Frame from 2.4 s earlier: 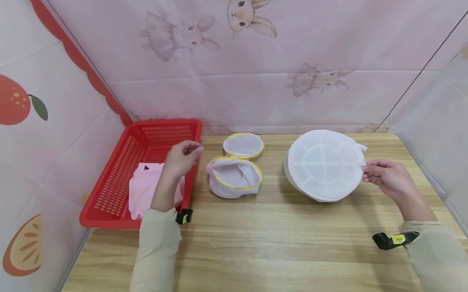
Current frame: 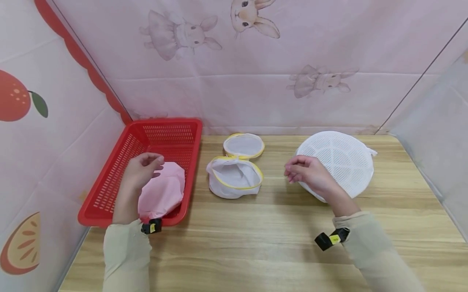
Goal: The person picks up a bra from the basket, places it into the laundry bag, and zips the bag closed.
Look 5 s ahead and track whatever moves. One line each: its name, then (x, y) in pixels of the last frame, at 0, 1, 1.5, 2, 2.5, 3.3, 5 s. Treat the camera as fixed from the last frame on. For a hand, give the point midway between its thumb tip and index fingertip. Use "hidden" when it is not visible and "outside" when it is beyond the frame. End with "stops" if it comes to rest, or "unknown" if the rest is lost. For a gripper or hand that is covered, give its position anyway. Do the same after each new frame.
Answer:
left hand: (159, 157) (164, 163) (171, 184) (174, 197) (174, 198) unknown
right hand: (282, 168) (259, 179) (256, 184) (257, 185) (258, 185) (258, 186) (265, 180)

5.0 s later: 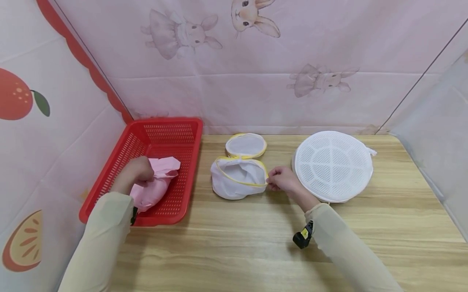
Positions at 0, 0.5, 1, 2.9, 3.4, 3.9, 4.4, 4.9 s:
yellow-trimmed mesh laundry bag: (239, 177) (242, 176) (245, 178) (247, 178) (249, 178) (251, 178) stops
pink bra: (155, 184) (154, 183) (153, 183) (148, 178) (145, 162) (159, 139) (218, 133) (245, 146)
right hand: (264, 179) (266, 172) (269, 172) (271, 171) (272, 169) stops

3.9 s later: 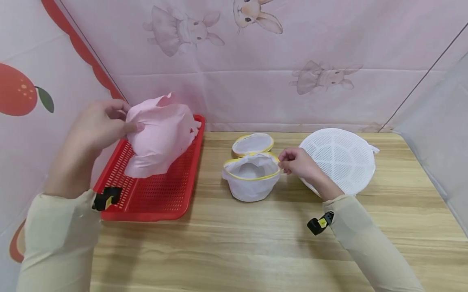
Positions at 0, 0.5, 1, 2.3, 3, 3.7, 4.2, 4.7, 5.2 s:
yellow-trimmed mesh laundry bag: (252, 175) (252, 176) (253, 178) (256, 183) (258, 183) (261, 183) stops
pink bra: (161, 135) (219, 130) (245, 143) (250, 170) (254, 172) (256, 177) (256, 181) (260, 176) (260, 176)
left hand: (140, 122) (191, 121) (225, 137) (233, 163) (244, 162) (257, 169) (261, 172) (256, 173) (240, 167)
right hand: (276, 165) (275, 165) (275, 167) (279, 161) (274, 163) (270, 165) (268, 161) (278, 155) (285, 156)

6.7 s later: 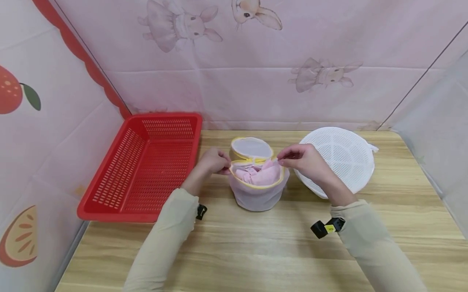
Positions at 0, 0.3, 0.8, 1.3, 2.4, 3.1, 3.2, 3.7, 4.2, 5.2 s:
right hand: (276, 159) (270, 161) (267, 177) (262, 187) (270, 164) (265, 170) (265, 169) (258, 161) (249, 169) (283, 166)

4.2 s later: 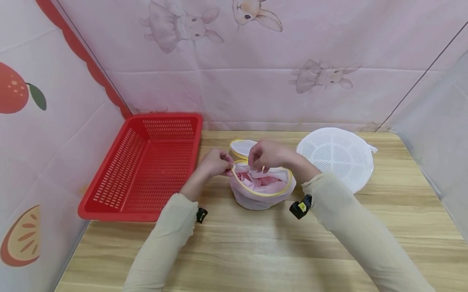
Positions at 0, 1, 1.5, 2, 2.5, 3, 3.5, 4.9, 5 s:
left hand: (230, 164) (228, 165) (227, 165) (233, 168) (226, 163) (226, 163) (230, 162) (228, 142) (228, 141)
right hand: (249, 168) (283, 166) (287, 166) (291, 152) (291, 154) (290, 156) stops

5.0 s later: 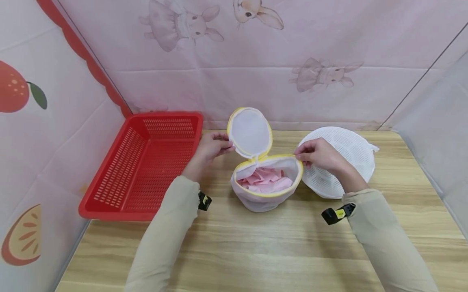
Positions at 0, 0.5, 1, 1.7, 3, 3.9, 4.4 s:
left hand: (229, 140) (230, 141) (232, 148) (233, 158) (236, 159) (241, 162) (243, 155)

